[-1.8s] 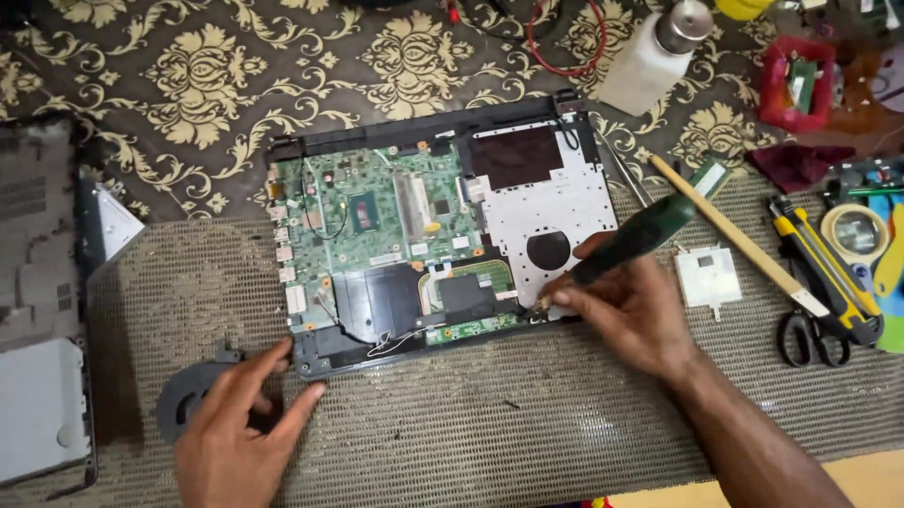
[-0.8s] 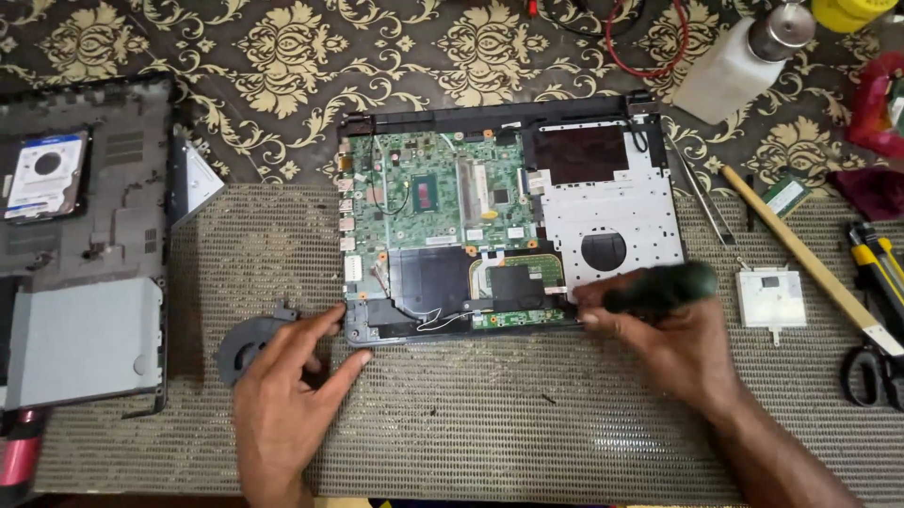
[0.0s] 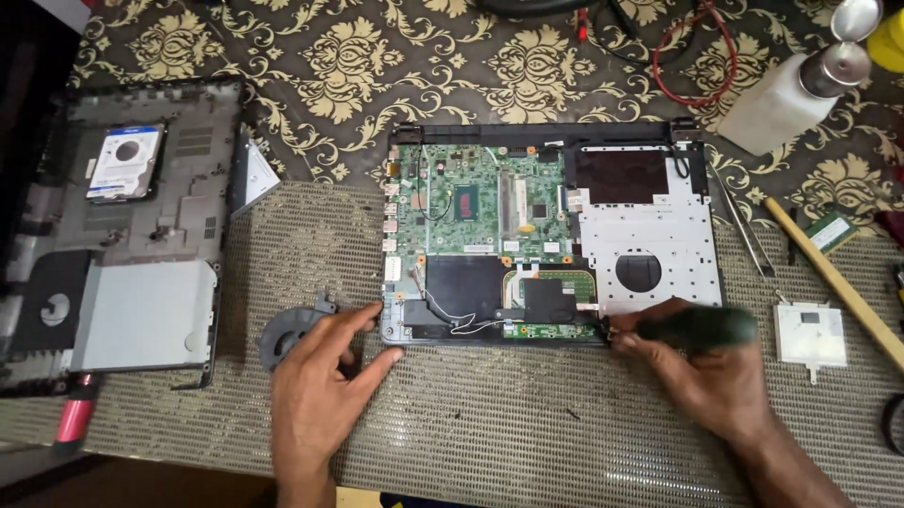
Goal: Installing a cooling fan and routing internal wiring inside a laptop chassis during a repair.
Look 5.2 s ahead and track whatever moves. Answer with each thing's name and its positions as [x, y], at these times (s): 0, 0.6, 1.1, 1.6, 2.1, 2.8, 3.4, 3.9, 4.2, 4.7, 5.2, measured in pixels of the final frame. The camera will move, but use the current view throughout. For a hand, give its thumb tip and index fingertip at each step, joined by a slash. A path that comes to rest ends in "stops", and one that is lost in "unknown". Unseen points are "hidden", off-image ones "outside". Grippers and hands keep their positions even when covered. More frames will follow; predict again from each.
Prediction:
green-handled screwdriver: [675, 329] [711, 298] [785, 229] [757, 237] [754, 238] [767, 278] [764, 240] [756, 235] stops
laptop cooling fan: [294, 336] [294, 336] [294, 336] [294, 336] [294, 336] [301, 345] [383, 346] [532, 375] [548, 360] [539, 426] [542, 388]
black speaker module with wires: [427, 316] [427, 316] [427, 316] [424, 320] [426, 330] [424, 370] stops
left hand: [398, 359]/[373, 306] [398, 359]/[374, 303] [401, 357]/[380, 300] [426, 352]/[414, 298] [412, 346]/[412, 322] [323, 376]/[265, 309] [399, 394]/[357, 287] [526, 435]/[538, 303] [454, 392]/[458, 331] [455, 398]/[478, 378] [506, 440]/[503, 383]
right hand: [646, 345]/[634, 330] [640, 330]/[640, 312] [772, 261]/[791, 259] [746, 261]/[761, 261] [740, 264]/[754, 260] [759, 251]/[760, 250] [775, 253]/[780, 259] [563, 387]/[540, 310] [582, 376]/[563, 318] [554, 434]/[528, 387] [559, 420]/[548, 355]

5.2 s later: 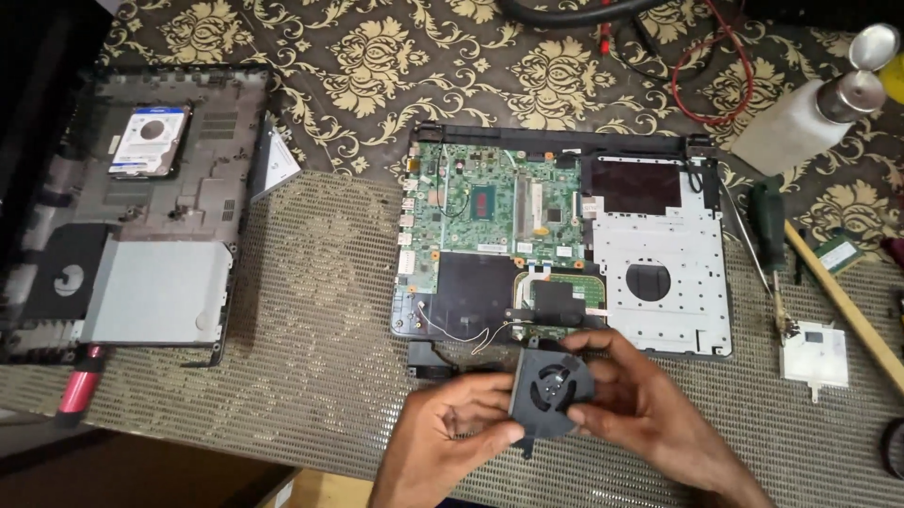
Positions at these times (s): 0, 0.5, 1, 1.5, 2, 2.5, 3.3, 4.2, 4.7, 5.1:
laptop cooling fan: [551, 389] [558, 397] [563, 417] [560, 417] [557, 416] [557, 414] [554, 412] stops
black speaker module with wires: [434, 363] [434, 363] [435, 362] [443, 372] [431, 320] [434, 324] [437, 312] stops
left hand: [518, 435]/[516, 380] [532, 450]/[527, 386] [406, 375]/[399, 351] [437, 396]/[435, 348] [428, 346]/[414, 299] [441, 352]/[425, 300] [443, 344]/[428, 289] [434, 342]/[424, 292] [429, 349]/[418, 291] [423, 336]/[418, 295]
right hand: [570, 419]/[561, 356] [572, 464]/[567, 345] [583, 476]/[562, 372] [579, 478]/[563, 369] [580, 469]/[559, 371] [578, 468]/[559, 368] [571, 462]/[556, 368] [537, 353]/[504, 332] [525, 355]/[492, 328] [520, 350]/[490, 329]

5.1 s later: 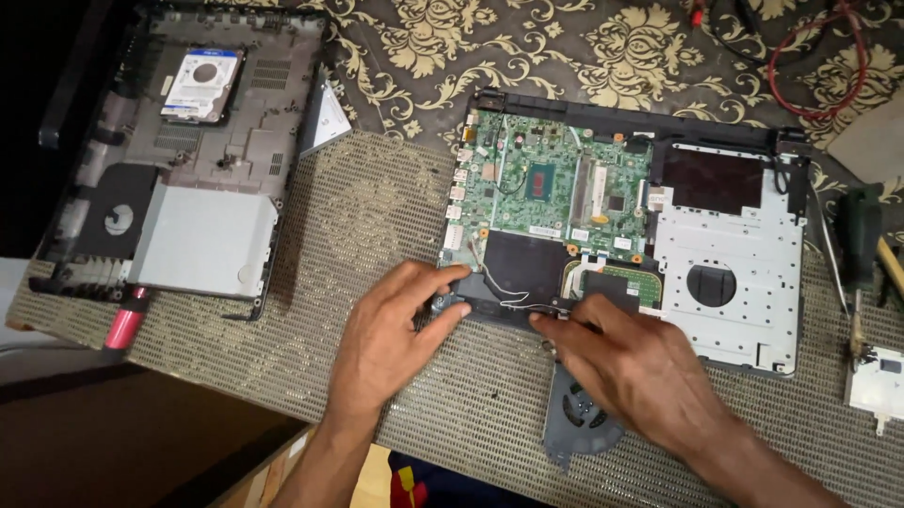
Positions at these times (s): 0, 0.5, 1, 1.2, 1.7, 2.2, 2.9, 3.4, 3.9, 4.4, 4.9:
green-handled screwdriver: [860, 262] [860, 262] [860, 262] [860, 262] [860, 262] outside [881, 265] stops
metal tweezers: [831, 254] [831, 254] [831, 254] [831, 254] [831, 254] [869, 225] [870, 288] [667, 304] [643, 321] [645, 323] [623, 363]
wooden-handled brush: [893, 268] [893, 268] outside outside outside stops
right hand: [566, 343]/[539, 317] [869, 265]/[878, 228] [880, 290]/[883, 258] [883, 275]/[879, 250] [827, 272]/[866, 233] [871, 245]/[885, 248] [794, 287]/[783, 254] [607, 314]/[605, 294] [588, 325]/[587, 308] [591, 325]/[588, 311] [651, 370]/[623, 346]

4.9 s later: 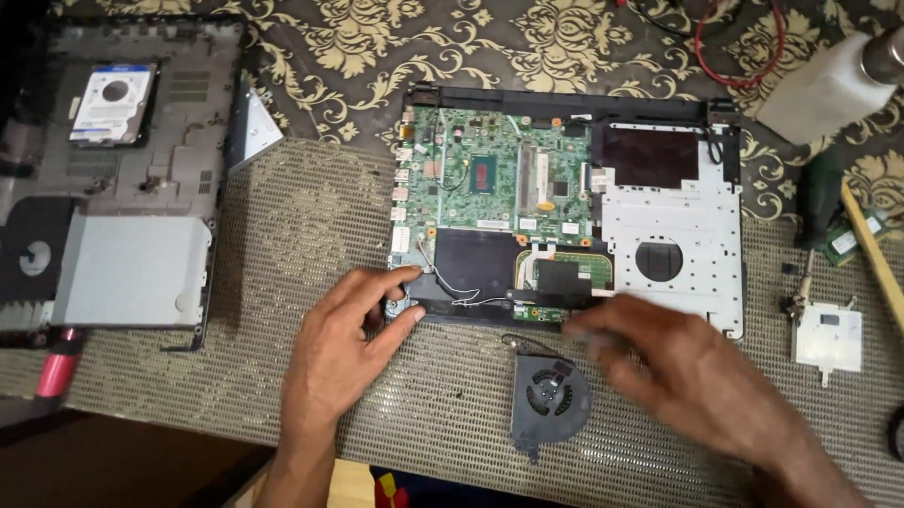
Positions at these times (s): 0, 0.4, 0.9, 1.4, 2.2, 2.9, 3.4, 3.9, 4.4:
laptop cooling fan: [549, 397] [549, 402] [578, 417] [543, 400] [568, 413] [527, 407] [530, 408] [522, 251] [492, 250]
metal tweezers: [577, 350] [567, 378] [635, 354] [604, 345] [610, 389] [593, 417] [561, 410] [571, 239] [532, 232]
right hand: [604, 353]/[576, 332] [568, 443]/[544, 346] [619, 434]/[584, 371] [580, 402]/[571, 363] [572, 433]/[563, 413] [556, 439]/[555, 405] [549, 451]/[540, 396] [536, 306]/[536, 240] [508, 300]/[502, 243]

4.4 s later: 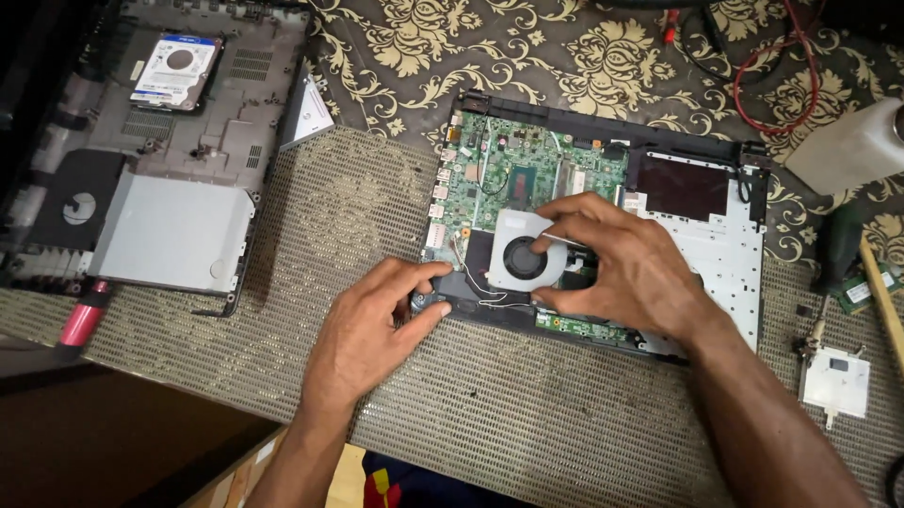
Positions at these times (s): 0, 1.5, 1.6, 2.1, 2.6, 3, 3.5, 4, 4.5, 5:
laptop cooling fan: [527, 254] [526, 264] [526, 264] [527, 263] [525, 263] [531, 262] [532, 263] [601, 243] [597, 253] [587, 241]
metal tweezers: [568, 241] [545, 261] [562, 261] [549, 263] [549, 263] [635, 227] hidden hidden hidden [653, 203]
right hand: [536, 304]/[538, 248] [522, 304]/[518, 248] [541, 301]/[520, 252] [541, 307]/[517, 248] [535, 307]/[514, 257] [595, 261]/[579, 234] [542, 314]/[532, 224] [619, 301]/[591, 191] [613, 274]/[629, 216] [626, 237]/[612, 208]

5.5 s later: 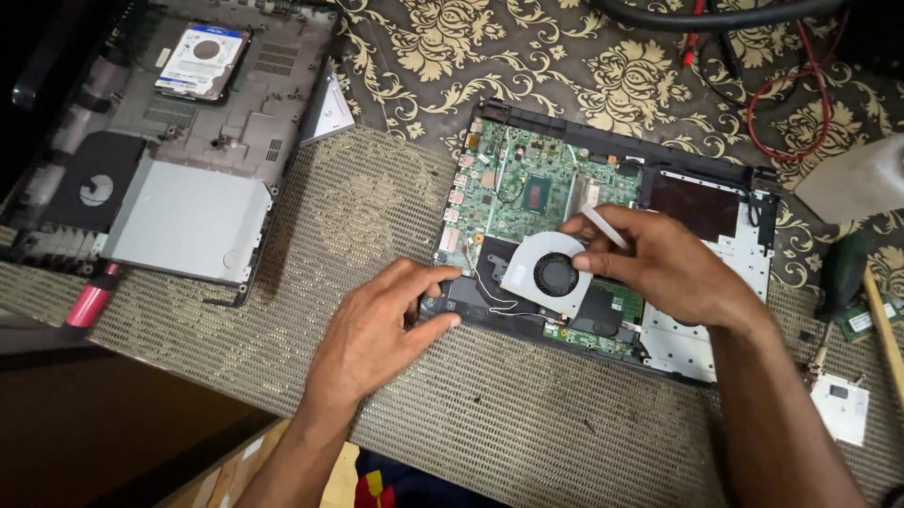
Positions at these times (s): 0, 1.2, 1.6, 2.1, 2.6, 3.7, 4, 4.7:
laptop cooling fan: [549, 274] [563, 247] [577, 247] [561, 243] [561, 234] [537, 268] stops
metal tweezers: [606, 229] [645, 201] [667, 228] [645, 217] [640, 213] [568, 210] stops
right hand: [578, 264]/[562, 232] [600, 238]/[587, 229] [619, 247]/[606, 233] [592, 254]/[602, 156] [591, 240]/[578, 205] [542, 234]/[529, 224] [543, 234]/[529, 226] [548, 222]/[531, 209]

